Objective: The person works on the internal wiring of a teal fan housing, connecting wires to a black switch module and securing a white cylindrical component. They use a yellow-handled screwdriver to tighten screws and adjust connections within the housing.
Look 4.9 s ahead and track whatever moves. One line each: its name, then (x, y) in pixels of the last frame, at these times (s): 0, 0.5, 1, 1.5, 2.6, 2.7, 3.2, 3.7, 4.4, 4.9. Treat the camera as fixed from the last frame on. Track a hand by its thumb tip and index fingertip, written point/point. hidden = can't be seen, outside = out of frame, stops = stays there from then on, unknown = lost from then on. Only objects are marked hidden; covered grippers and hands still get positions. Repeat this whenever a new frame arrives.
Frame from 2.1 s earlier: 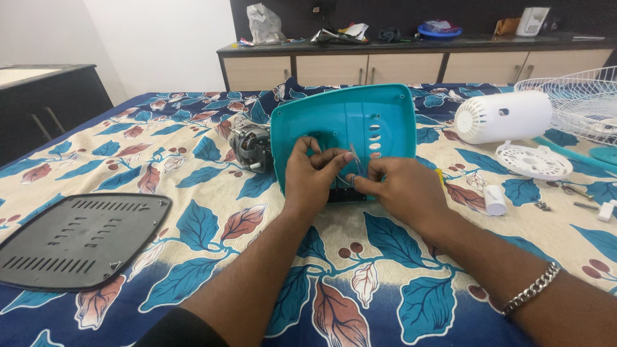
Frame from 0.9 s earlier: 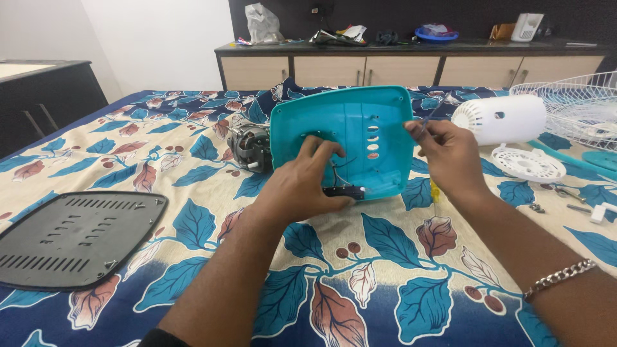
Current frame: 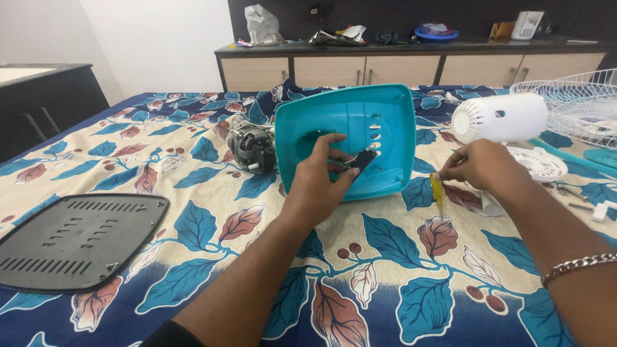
black switch module: (360, 163) (350, 138) (361, 147) (359, 144) (358, 143) (357, 143) (354, 145) stops
bundle of thin motor wires: (341, 162) (335, 141) (347, 150) (345, 148) (346, 148) (345, 148) (343, 150) (342, 151) stops
left hand: (354, 173)/(341, 137) (340, 151)/(320, 128) (353, 162)/(348, 142) (337, 143)/(340, 137) (343, 151)/(343, 143) (342, 149)/(342, 142) (339, 153)/(341, 144) (339, 154)/(339, 148) (339, 156)/(338, 149) (340, 158)/(334, 141)
right hand: (439, 181)/(449, 174) (418, 130)/(422, 140) (363, 158)/(358, 152) (367, 153)/(361, 155) (365, 155)/(359, 151) (363, 156)/(360, 150) (359, 160)/(360, 149) (358, 162)/(362, 151) (356, 165)/(360, 150) (361, 162)/(359, 157)

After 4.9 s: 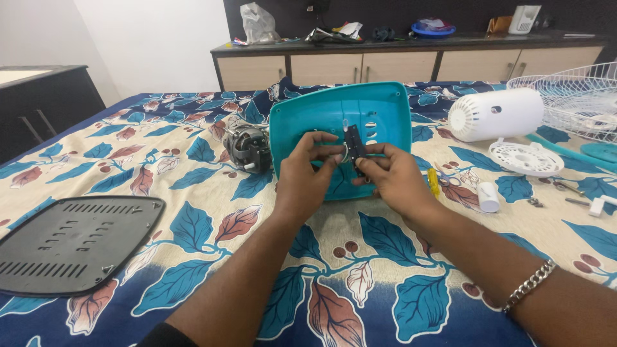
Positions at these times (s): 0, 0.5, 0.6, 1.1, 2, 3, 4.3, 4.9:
black switch module: (354, 147) (353, 150) (353, 149) (357, 147) (368, 161) (372, 168) (355, 181) (359, 183)
white cylindrical capacitor with leads: (488, 197) (488, 197) (488, 197) (488, 197) (488, 197) (488, 197) (407, 174) (385, 200)
left hand: (338, 157)/(331, 140) (339, 158)/(321, 142) (339, 159)/(321, 143) (328, 152)/(319, 138) (354, 191)/(357, 184) (349, 186)/(355, 174) (346, 172)/(342, 166) (323, 176)/(336, 159)
right hand: (359, 161)/(358, 156) (357, 165)/(362, 152) (358, 166)/(362, 153) (365, 162)/(361, 155) (367, 175)/(379, 158) (535, 192)/(537, 186) (410, 135)/(395, 136) (387, 162)/(371, 154)

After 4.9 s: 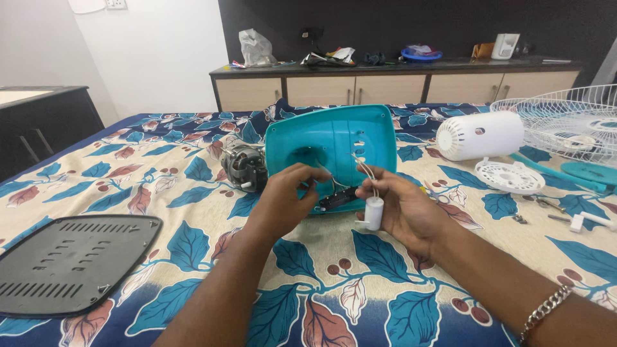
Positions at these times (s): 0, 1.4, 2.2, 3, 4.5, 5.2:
white cylindrical capacitor with leads: (373, 213) (388, 228) (387, 230) (384, 232) (384, 234) (387, 237)
bundle of thin motor wires: (329, 176) (334, 178) (332, 182) (321, 164) (322, 167) hidden
left hand: (314, 191)/(326, 175) (346, 184)/(351, 174) (345, 182)/(344, 180) (348, 185)/(348, 179) (350, 190)/(346, 188) (344, 193)/(348, 185)
right hand: (374, 177)/(359, 169) (362, 180)/(360, 181) (359, 188)/(353, 185) (361, 180)/(352, 186) (361, 184)/(354, 187) (364, 183)/(361, 191)

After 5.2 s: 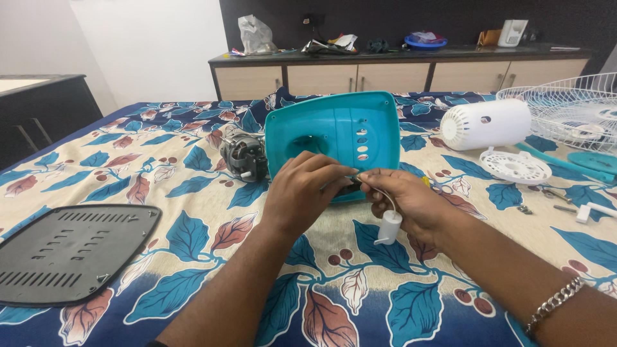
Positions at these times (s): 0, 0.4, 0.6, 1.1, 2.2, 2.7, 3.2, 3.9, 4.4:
white cylindrical capacitor with leads: (389, 228) (389, 229) (389, 228) (388, 226) (404, 224) (420, 222) (414, 222) (408, 223) hidden
right hand: (366, 175)/(363, 182) (364, 176)/(360, 185) (364, 177)/(357, 185) (365, 178)/(364, 177) (368, 176)/(381, 167) (368, 183)/(373, 187) (358, 180)/(380, 166) (364, 185)/(375, 180) (359, 188)/(379, 190)

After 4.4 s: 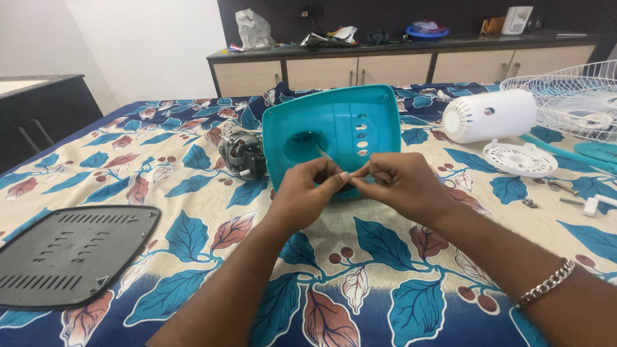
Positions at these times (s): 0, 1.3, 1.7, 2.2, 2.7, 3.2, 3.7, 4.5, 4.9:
white cylindrical capacitor with leads: hidden hidden (405, 221) (400, 218) (402, 212) (402, 221) (400, 218) (397, 215) (405, 190)
left hand: (345, 178)/(340, 181) (348, 183)/(344, 184) (343, 181)/(350, 171) (345, 179)/(343, 178) (341, 175)/(343, 156) (349, 185)/(349, 180) (343, 172)/(340, 179) (342, 184)/(338, 181) (341, 202)/(325, 161)
right hand: (358, 185)/(379, 186) (359, 187)/(371, 186) (362, 181)/(384, 173) (358, 181)/(388, 175) (362, 171)/(394, 170) (362, 179)/(387, 177) (358, 185)/(390, 190) (354, 185)/(379, 181) (394, 140)/(389, 136)

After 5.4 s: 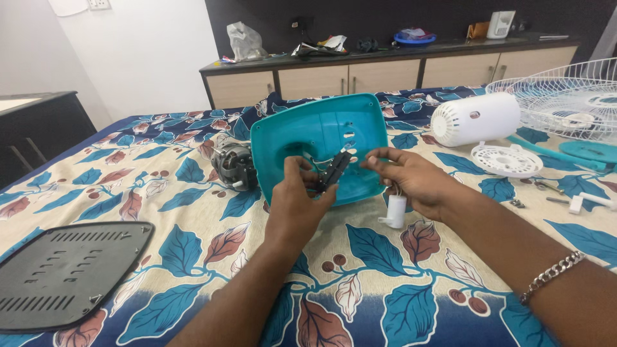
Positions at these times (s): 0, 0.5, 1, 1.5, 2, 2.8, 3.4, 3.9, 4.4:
black switch module: (333, 172) (352, 165) (346, 185) (328, 198) stops
white cylindrical capacitor with leads: (395, 211) (393, 215) (391, 211) (379, 213) (354, 210) (352, 221) (356, 219) stops
bundle of thin motor wires: (319, 163) (327, 167) (327, 167) (323, 172) (323, 178) (322, 180) (321, 183) hidden hidden
left hand: (336, 188)/(310, 168) (349, 202)/(345, 168) (333, 197)/(339, 188) (319, 163)/(308, 148) (322, 160)/(324, 158) (323, 169)/(329, 164) (318, 171)/(324, 170) stops
right hand: (372, 160)/(367, 162) (364, 169)/(359, 168) (365, 164)/(362, 163) (363, 161)/(355, 160) (345, 155)/(337, 151) (337, 169)/(337, 165) (332, 173)/(325, 174) (327, 176)/(318, 177) (330, 175)/(324, 171)

